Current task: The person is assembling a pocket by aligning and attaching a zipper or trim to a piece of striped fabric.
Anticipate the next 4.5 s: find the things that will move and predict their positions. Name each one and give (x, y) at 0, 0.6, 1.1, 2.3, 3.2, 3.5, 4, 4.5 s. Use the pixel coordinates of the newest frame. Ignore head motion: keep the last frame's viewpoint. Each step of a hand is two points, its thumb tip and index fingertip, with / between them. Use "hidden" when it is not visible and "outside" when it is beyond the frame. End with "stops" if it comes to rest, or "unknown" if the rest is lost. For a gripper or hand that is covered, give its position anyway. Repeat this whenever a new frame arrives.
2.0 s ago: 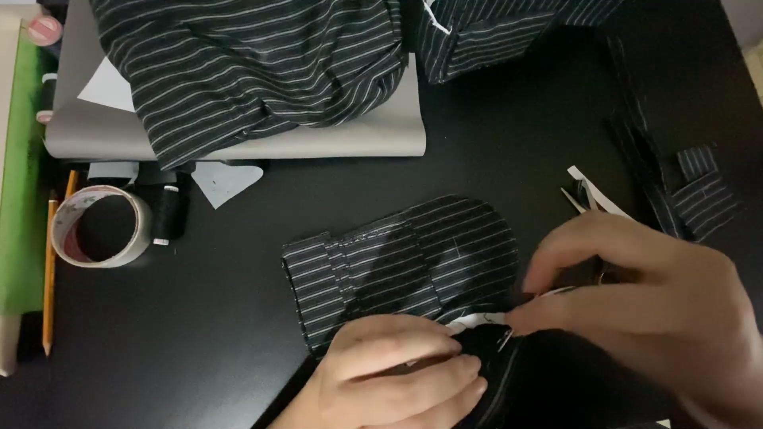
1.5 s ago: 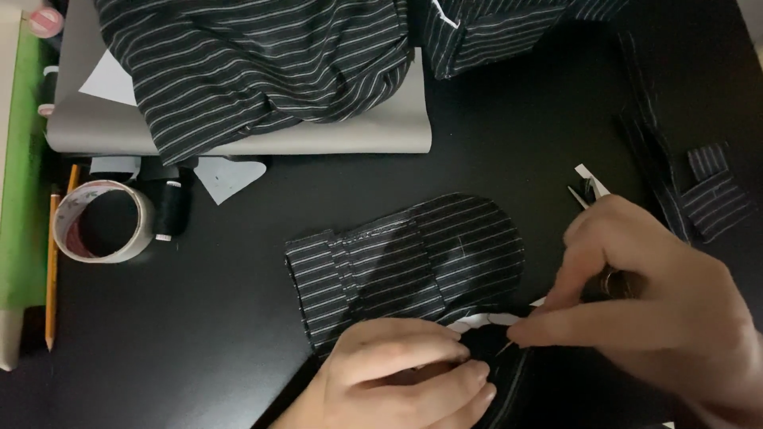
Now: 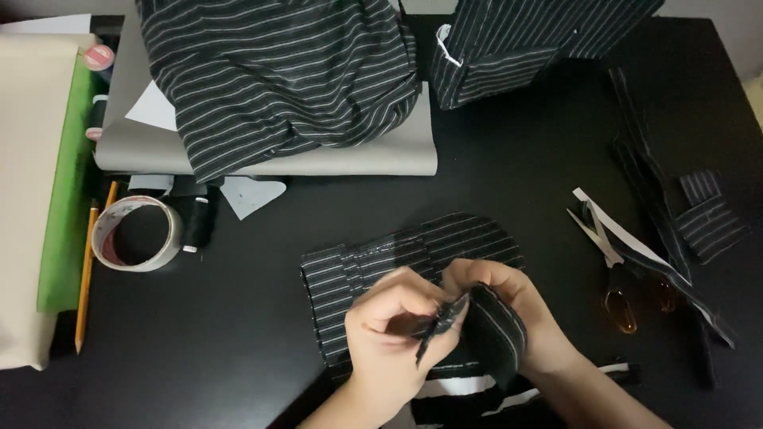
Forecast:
striped fabric strip with zipper: (483, 334) (470, 311) (435, 278) (415, 250) (422, 255) (418, 253) (412, 261) (436, 273)
left hand: (464, 309)/(441, 323) (454, 295)/(447, 298) (417, 257)/(403, 265) (407, 246)/(397, 264) (397, 233)/(361, 267) (389, 230)/(367, 252) (383, 234)/(349, 270) (415, 256)/(413, 245)
right hand: (460, 304)/(487, 315) (461, 309)/(460, 307) (467, 226)/(454, 208) (427, 255)/(422, 252) (729, 240)/(735, 228) unknown

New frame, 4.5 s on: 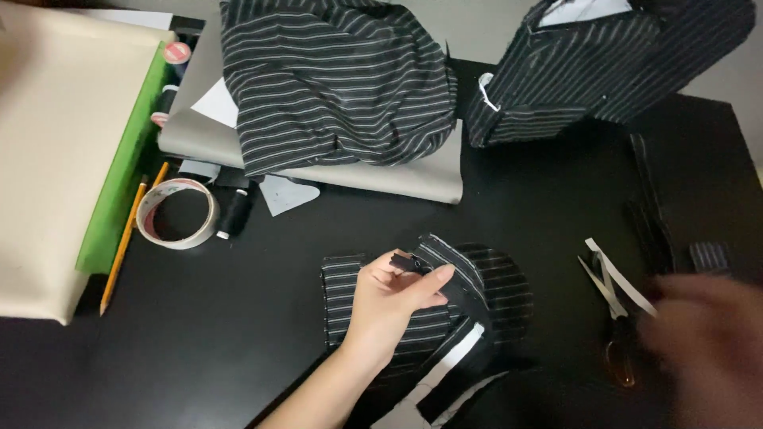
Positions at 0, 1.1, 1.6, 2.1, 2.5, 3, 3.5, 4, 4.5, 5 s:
striped fabric strip with zipper: (463, 292) (486, 302) (477, 304) (477, 313) (477, 333) (489, 344) (481, 326) (486, 316) (485, 317) (480, 324)
left hand: (446, 274)/(444, 264) (468, 287)/(462, 291) (467, 292)/(462, 296) (471, 303)/(473, 296) (465, 310)/(486, 310) (475, 322)/(491, 320) (475, 317)/(483, 306) (471, 306)/(489, 304) (464, 302)/(488, 304) (486, 348)/(482, 308)
right hand: (617, 304)/(614, 274) (512, 342)/(491, 326) (494, 330)/(487, 340) (493, 329)/(488, 338) (483, 339)/(485, 336) (479, 344)/(484, 321) (471, 336)/(457, 315) (479, 334)/(459, 344) (465, 327)/(462, 303) (473, 327)/(459, 311)

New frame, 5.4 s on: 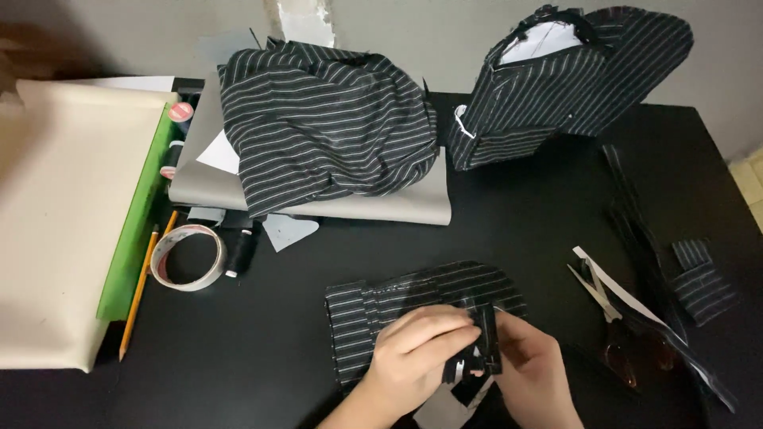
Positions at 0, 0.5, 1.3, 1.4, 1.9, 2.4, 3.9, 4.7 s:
striped fabric strip with zipper: (480, 346) (474, 337) (479, 347) (482, 348) (477, 342) (488, 355) (492, 367) (505, 365)
left hand: (463, 342)/(475, 333) (454, 329)/(464, 320) (454, 332)/(468, 327) (461, 339)/(472, 332) (450, 328)/(465, 323) (463, 336)/(476, 335) (466, 331)/(489, 354) (461, 344)/(493, 352)
right hand: (470, 346)/(462, 323) (467, 355)/(455, 325) (480, 342)/(468, 343) (481, 343)/(468, 332) (479, 357)/(468, 319) (481, 345)/(464, 323) (474, 325)/(484, 328) (478, 328)/(489, 331)

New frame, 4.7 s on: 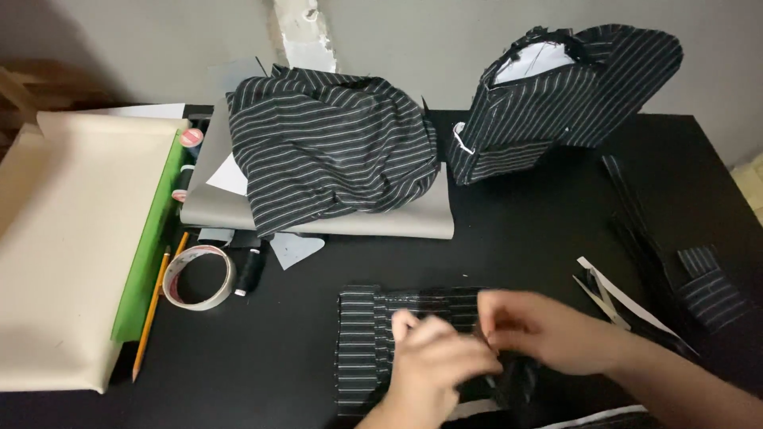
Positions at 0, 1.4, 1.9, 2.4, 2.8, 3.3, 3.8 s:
striped fabric strip with zipper: (510, 379) (501, 365) (493, 351) (484, 329) (492, 330) (491, 342) (493, 341)
scissors with amber handles: (615, 316) (615, 316) (615, 316) (615, 316) (615, 316) (626, 325) (629, 340)
left hand: (465, 359)/(497, 366) (464, 337)/(483, 344) (470, 332)/(467, 333) (457, 317)/(444, 330) (463, 321)/(461, 326) (452, 309)/(442, 324) (447, 306)/(445, 309)
right hand: (482, 342)/(493, 344) (471, 319)/(484, 324) (470, 312)/(476, 318) (475, 341)/(478, 313) (477, 333)/(483, 316) (629, 355)/(644, 342) (635, 383)/(662, 381)

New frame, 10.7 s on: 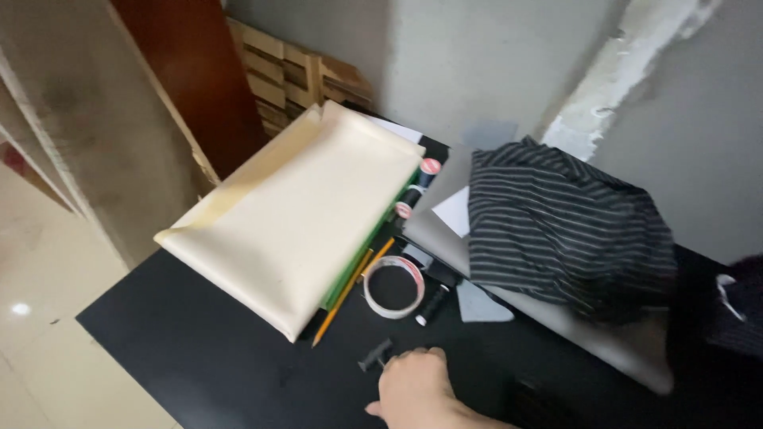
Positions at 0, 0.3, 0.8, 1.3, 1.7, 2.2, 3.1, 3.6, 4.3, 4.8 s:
striped fabric strip with zipper: hidden (551, 422) outside outside outside outside outside outside outside outside
right hand: (363, 410)/(400, 382) (418, 390)/(434, 391) outside outside outside outside outside outside outside outside

